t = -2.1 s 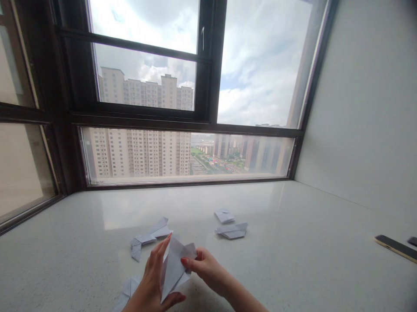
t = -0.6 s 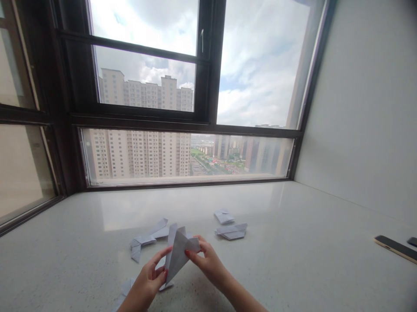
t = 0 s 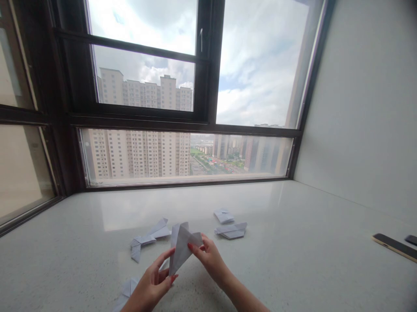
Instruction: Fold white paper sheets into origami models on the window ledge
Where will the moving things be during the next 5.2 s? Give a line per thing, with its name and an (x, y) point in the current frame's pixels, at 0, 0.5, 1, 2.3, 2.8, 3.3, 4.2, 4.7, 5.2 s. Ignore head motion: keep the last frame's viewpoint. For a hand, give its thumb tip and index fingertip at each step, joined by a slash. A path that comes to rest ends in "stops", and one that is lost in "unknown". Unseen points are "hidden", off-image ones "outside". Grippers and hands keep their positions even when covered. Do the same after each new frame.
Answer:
left hand: (175, 277)/(177, 250) (178, 273)/(179, 252) (179, 274)/(182, 255) (179, 278)/(185, 264) (180, 282)/(187, 269) (182, 284)/(189, 273) (185, 285)/(190, 274) (185, 285)/(189, 280) (186, 286)/(190, 279)
right hand: (189, 246)/(186, 248) (186, 250)/(184, 250) (185, 252)/(190, 236) (189, 250)/(189, 255) (185, 260)/(185, 263) (185, 262)/(185, 265) (186, 261)/(185, 265) (187, 259)/(185, 261) (187, 259)/(186, 261)

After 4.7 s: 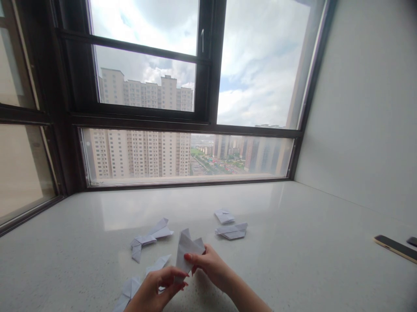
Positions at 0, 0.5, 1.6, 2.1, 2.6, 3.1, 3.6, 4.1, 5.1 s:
folded white paper airplane: (160, 230) (160, 230) (160, 230) (160, 230) (160, 230) (160, 230) (160, 230) (160, 230) (175, 229)
left hand: (186, 285)/(190, 280) (186, 286)/(191, 279) (183, 285)/(191, 278) (184, 288)/(191, 282) (183, 289)/(189, 280) (186, 290)/(192, 281) (185, 292)/(191, 281) (167, 258)/(167, 235) (163, 245)/(171, 240)
right hand: (188, 259)/(186, 262) (187, 259)/(186, 261) (186, 261)/(185, 264) (186, 262)/(185, 265) (186, 263)/(184, 265) (186, 262)/(185, 266) (186, 262)/(185, 265) (191, 250)/(190, 253) (187, 251)/(190, 259)

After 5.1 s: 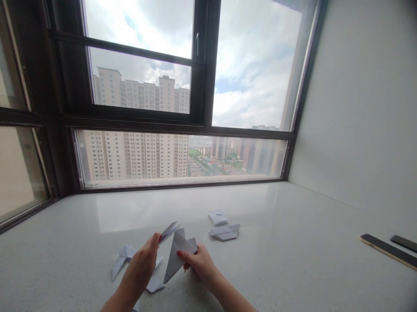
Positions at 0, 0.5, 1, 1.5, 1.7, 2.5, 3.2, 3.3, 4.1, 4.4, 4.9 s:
folded white paper airplane: (178, 251) (178, 255) (183, 253) (184, 253) (184, 259) (183, 254) (178, 249) (176, 247) (183, 251) stops
folded white paper airplane: (168, 231) (175, 242) (177, 245) (179, 246) (182, 251) (182, 250) (177, 246) (175, 243) (182, 248) stops
left hand: (156, 247)/(164, 242) (167, 263)/(173, 245) (167, 259)/(165, 238) (172, 261)/(177, 254) (173, 262)/(179, 258) (173, 263)/(174, 274) (168, 258)/(169, 269) (167, 257)/(168, 268) (174, 266)/(175, 277) (175, 265)/(175, 277) (176, 269)/(175, 279)
right hand: (179, 253)/(183, 261) (181, 250)/(182, 259) (182, 250)/(185, 260) (184, 252)/(185, 260) (186, 256)/(184, 265) (184, 256)/(183, 267) (199, 233)/(184, 258) (201, 232)/(184, 256) (182, 252)/(180, 260) stops

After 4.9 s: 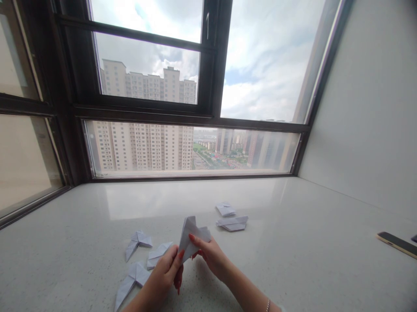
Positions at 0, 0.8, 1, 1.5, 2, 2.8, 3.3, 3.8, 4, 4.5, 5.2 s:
folded white paper airplane: (192, 238) (191, 241) (191, 241) (191, 241) (191, 241) (192, 243) (190, 243) (187, 246) (184, 250) (184, 247) (191, 252)
folded white paper airplane: (191, 237) (191, 239) (191, 239) (190, 239) (191, 240) (192, 241) (190, 241) (187, 244) (184, 248) (184, 246) (190, 250)
left hand: (186, 255)/(184, 264) (192, 261)/(191, 266) (193, 263)/(192, 266) (192, 263)/(193, 266) (193, 266)/(193, 269) (196, 271)/(194, 275) (196, 269)/(193, 274) (182, 249)/(193, 263) (178, 246)/(195, 267) (178, 242)/(191, 271) (191, 258)/(189, 280)
right hand: (191, 237)/(188, 243) (192, 239)/(189, 245) (192, 240)/(189, 245) (191, 240)/(188, 245) (193, 242)/(188, 244) (193, 243)/(189, 244) (191, 243)/(188, 243) (188, 244)/(190, 254) (184, 250)/(189, 260) (184, 249)/(187, 262) (190, 250)/(194, 251)

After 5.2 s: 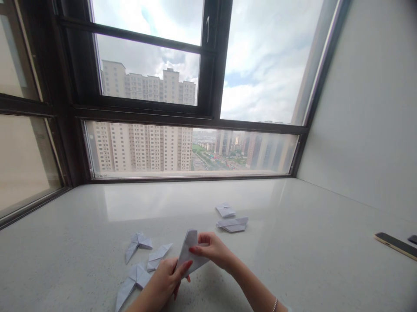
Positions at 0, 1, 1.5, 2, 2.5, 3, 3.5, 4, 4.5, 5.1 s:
folded white paper airplane: (192, 253) (239, 251) (247, 246) stops
folded white paper airplane: (191, 251) (238, 248) (246, 244) stops
white origami butterfly: (158, 257) (158, 257) (158, 257) (158, 257) (158, 257) (158, 257) (161, 257) (165, 243) (176, 242) (179, 252)
left hand: (191, 259)/(190, 281) (198, 274)/(196, 287) (195, 275)/(192, 280) (194, 271)/(186, 288) (185, 256)/(183, 281) (158, 235)/(158, 236) (166, 259)/(158, 255) (166, 242)/(166, 241) (174, 241)/(171, 246) (143, 239)/(138, 228)
right hand: (191, 252)/(194, 252) (235, 242)/(246, 243) (247, 242)/(258, 244) (249, 243)/(256, 239) (243, 226)/(251, 233) (199, 233)/(206, 245) (182, 255)/(188, 263) (178, 250)/(181, 260) (178, 249)/(176, 250) (177, 253)/(179, 255)

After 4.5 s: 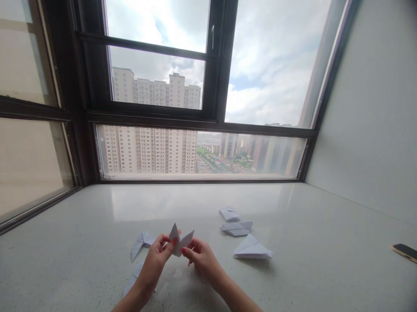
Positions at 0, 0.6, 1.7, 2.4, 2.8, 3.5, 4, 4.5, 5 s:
white origami butterfly: (180, 243) (182, 252) (187, 243) (187, 246) (186, 242) (186, 242) (185, 244) (185, 244) (182, 241)
white origami butterfly: (141, 242) (146, 240) (174, 233) (180, 236) (176, 241) (178, 239) (183, 241) stops
left hand: (177, 241)/(175, 246) (147, 238)/(143, 228) (173, 239)/(172, 230) (177, 241)/(173, 241) (182, 249)/(180, 244) (182, 245)/(181, 244) (183, 250)/(184, 242) (185, 250)/(186, 247) (183, 247)/(184, 243)
right hand: (181, 249)/(179, 251) (181, 253)/(182, 256) (188, 243)/(186, 242) (185, 248)/(180, 243) (187, 243)/(184, 243) (187, 240)/(187, 244) (186, 241)/(189, 244) (185, 243)/(187, 245) (187, 240)/(193, 229)

